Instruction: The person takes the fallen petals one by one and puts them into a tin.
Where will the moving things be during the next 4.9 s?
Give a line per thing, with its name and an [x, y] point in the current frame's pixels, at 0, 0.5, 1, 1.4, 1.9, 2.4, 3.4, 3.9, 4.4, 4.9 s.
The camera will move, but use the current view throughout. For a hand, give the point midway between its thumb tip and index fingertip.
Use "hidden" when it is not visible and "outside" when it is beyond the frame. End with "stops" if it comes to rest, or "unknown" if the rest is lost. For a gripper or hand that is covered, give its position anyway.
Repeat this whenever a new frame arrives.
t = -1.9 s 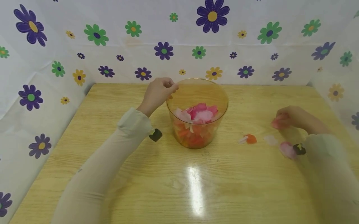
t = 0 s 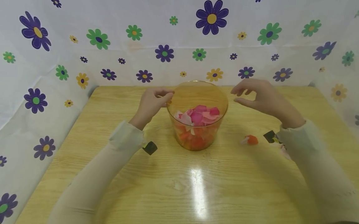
orange and white petal: [250, 140] [250, 140] [248, 138] [247, 139] [235, 91] [208, 114] stops
pink petal: [285, 152] [285, 152] [285, 152] [285, 152] [285, 152] [287, 151] [290, 151] [288, 146] [284, 140] [275, 130]
right hand: [224, 101] [235, 139] [236, 139] [237, 138] [224, 96] [194, 107] [273, 144] [271, 145] [267, 141] [259, 128]

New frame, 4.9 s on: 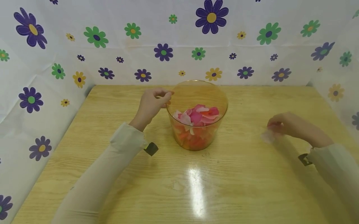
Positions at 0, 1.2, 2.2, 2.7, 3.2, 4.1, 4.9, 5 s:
pink petal: [275, 130] [199, 107] stops
pale pink petal: [315, 146] [315, 146] [315, 146] [314, 144] [297, 139] [267, 131] [246, 83] [234, 80]
small white petal: [268, 137] [268, 137] [268, 137] [268, 137] [268, 137] [266, 136] [240, 87] [227, 84]
right hand: [258, 128] [197, 103] [271, 116] [294, 140] unknown

